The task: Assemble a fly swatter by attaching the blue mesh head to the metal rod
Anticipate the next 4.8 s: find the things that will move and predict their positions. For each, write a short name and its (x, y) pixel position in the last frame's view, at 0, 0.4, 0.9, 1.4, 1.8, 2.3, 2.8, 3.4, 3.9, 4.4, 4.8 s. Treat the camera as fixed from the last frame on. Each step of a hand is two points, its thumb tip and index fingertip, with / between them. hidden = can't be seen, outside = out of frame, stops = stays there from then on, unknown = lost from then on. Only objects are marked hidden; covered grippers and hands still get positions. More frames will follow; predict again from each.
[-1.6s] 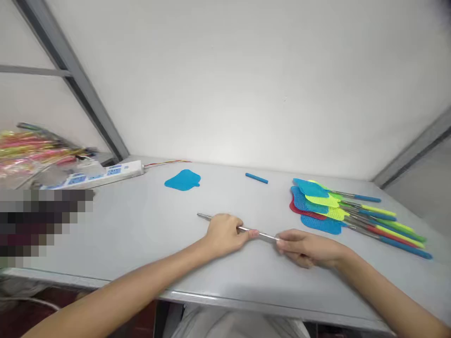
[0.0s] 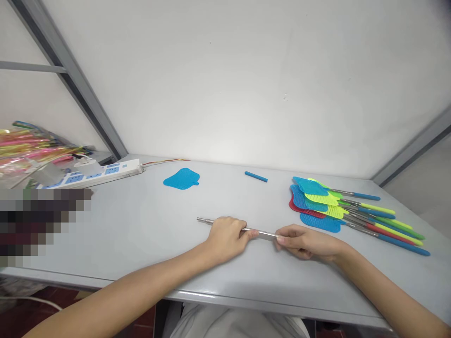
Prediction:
left hand: (256, 230)/(241, 238) (257, 228)/(240, 236) (251, 224)/(240, 228) (252, 226)/(234, 228) (257, 230)/(232, 235) (260, 232)/(235, 241) (258, 232)/(238, 243) (260, 230)/(239, 237) (254, 230)/(227, 230) (258, 231)/(234, 239) (257, 231)/(236, 240)
right hand: (279, 238)/(281, 251) (279, 235)/(277, 250) (279, 229)/(276, 245) (278, 230)/(275, 246) (277, 233)/(273, 249) (278, 236)/(275, 251) (278, 236)/(276, 252) (278, 235)/(275, 250) (275, 234)/(271, 246) (278, 235)/(274, 248) (278, 235)/(275, 247)

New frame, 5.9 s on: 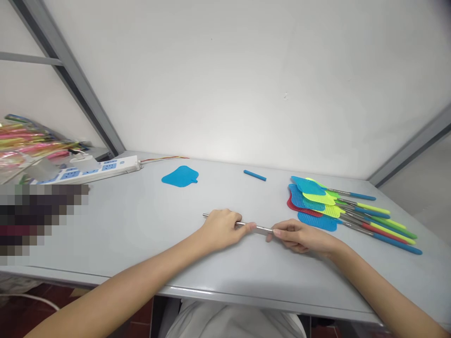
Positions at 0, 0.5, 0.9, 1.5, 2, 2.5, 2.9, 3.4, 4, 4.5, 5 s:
left hand: (255, 225)/(235, 232) (253, 225)/(229, 230) (254, 226)/(231, 231) (251, 226)/(236, 232) (256, 225)/(235, 232) (253, 224)/(230, 225) (252, 227)/(231, 234) (251, 229)/(238, 236) (253, 225)/(238, 228) (251, 224)/(233, 225) (255, 232)/(229, 234)

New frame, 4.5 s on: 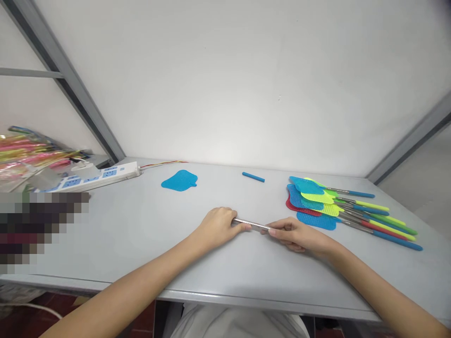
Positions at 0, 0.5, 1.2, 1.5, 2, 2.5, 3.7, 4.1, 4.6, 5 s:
telescopic metal rod: (250, 223) (250, 227) (252, 230) (253, 230) (252, 226) (252, 224) (252, 231) (253, 233) (255, 227) (259, 228)
left hand: (250, 226)/(233, 228) (254, 234)/(229, 237) (252, 231)/(238, 239) (253, 231)/(237, 239) (254, 228)/(238, 233) (251, 225)/(240, 229) (253, 235)/(235, 235) (253, 235)/(240, 236) (248, 228)/(242, 230) (245, 228)/(238, 233)
right hand: (273, 232)/(265, 238) (273, 234)/(268, 243) (273, 237)/(261, 240) (274, 236)/(266, 243) (273, 233)/(268, 241) (274, 228)/(269, 238) (270, 234)/(273, 247) (269, 234)/(273, 248) (275, 231)/(277, 247) (280, 232)/(282, 248)

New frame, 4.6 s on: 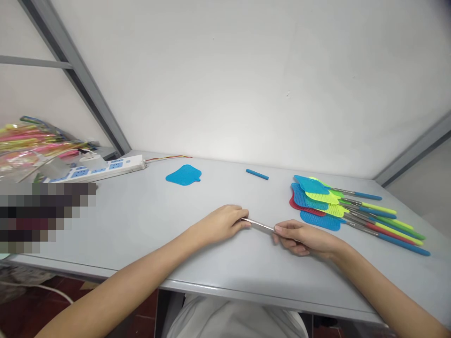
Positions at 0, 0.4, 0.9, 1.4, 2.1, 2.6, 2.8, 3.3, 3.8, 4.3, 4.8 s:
telescopic metal rod: (258, 223) (261, 225) (264, 232) (264, 231) (264, 224) (264, 227) (265, 228) (265, 230) (266, 231) (267, 233) (269, 234)
left hand: (251, 224)/(244, 226) (248, 224)/(241, 229) (251, 236)/(244, 239) (255, 234)/(246, 237) (247, 222)/(243, 229) (250, 225)/(244, 234) (250, 228)/(244, 234) (251, 231)/(244, 237) (252, 235)/(243, 240) (254, 236)/(245, 240) (257, 239)/(247, 243)
right hand: (277, 229)/(279, 244) (283, 229)/(284, 246) (282, 234)/(282, 250) (280, 232)/(281, 247) (286, 227)/(285, 243) (283, 231)/(283, 245) (283, 232)/(283, 246) (283, 233)/(283, 247) (284, 236)/(283, 248) stops

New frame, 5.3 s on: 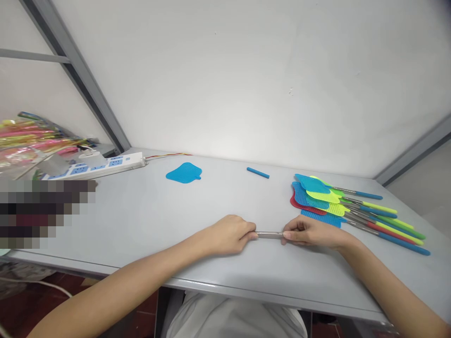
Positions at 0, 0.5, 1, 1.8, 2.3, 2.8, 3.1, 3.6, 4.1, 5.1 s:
telescopic metal rod: (270, 233) (270, 234) (271, 233) (270, 235) (269, 231) (268, 220) (267, 220) (267, 220) (266, 220) (270, 212)
blue mesh swatter head: (185, 173) (185, 173) (185, 173) (185, 173) (185, 173) (185, 173) (184, 173) (185, 170) (184, 170) (215, 180)
left hand: (257, 236)/(248, 241) (258, 237)/(248, 242) (258, 238)/(248, 243) (260, 238)/(249, 243) (257, 231)/(248, 239) (222, 183)/(222, 182) (187, 168)/(165, 160) (191, 177)/(171, 162) (192, 178)/(171, 171) (210, 177)/(209, 176)
right hand: (286, 236)/(286, 248) (286, 236)/(286, 249) (286, 236)/(286, 249) (282, 240)/(283, 251) (281, 234)/(280, 248) (281, 224)/(277, 237) (281, 225)/(275, 237) (281, 225)/(275, 236) (281, 225)/(275, 237) (281, 216)/(275, 224)

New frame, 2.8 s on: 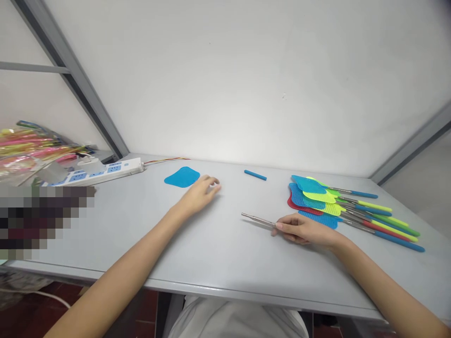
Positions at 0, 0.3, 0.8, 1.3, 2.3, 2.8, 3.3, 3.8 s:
telescopic metal rod: (266, 222) (265, 222) (264, 222) (264, 221) (268, 213) (266, 216) (265, 216) (269, 205)
blue mesh swatter head: (183, 177) (183, 177) (183, 175) (182, 174) (213, 184) (223, 189) stops
left hand: (220, 186)/(220, 185) (185, 172)/(163, 165) (190, 181)/(169, 167) (191, 182)/(169, 176) (208, 180)/(207, 180) (219, 186)/(220, 185) (220, 187)/(222, 186) (224, 191)/(228, 189)
right hand: (279, 225)/(275, 238) (278, 226)/(274, 238) (278, 226)/(273, 238) (279, 226)/(273, 238) (279, 218)/(273, 226) (278, 221)/(272, 226) (278, 221)/(271, 226) (281, 211)/(271, 213)

